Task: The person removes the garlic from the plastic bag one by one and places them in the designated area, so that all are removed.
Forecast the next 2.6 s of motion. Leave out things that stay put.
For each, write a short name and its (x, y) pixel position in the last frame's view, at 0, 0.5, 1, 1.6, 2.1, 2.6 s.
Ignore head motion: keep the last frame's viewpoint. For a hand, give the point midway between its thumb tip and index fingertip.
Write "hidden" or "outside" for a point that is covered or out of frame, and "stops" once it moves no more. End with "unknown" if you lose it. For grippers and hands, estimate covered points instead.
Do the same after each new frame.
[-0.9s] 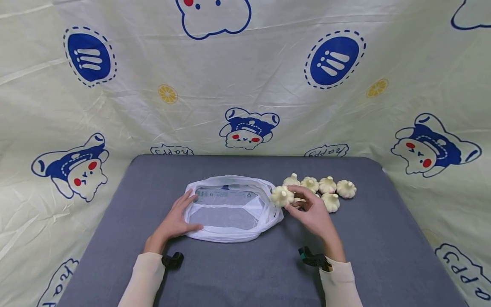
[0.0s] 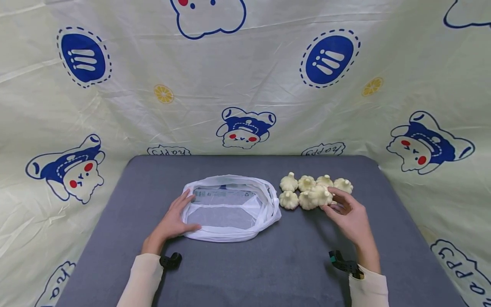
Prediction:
white garlic bulb: (321, 195) (337, 198) (348, 199) (350, 201) (348, 202) (346, 204)
right hand: (332, 196) (346, 199) (359, 199) (361, 202) (359, 204) (357, 205)

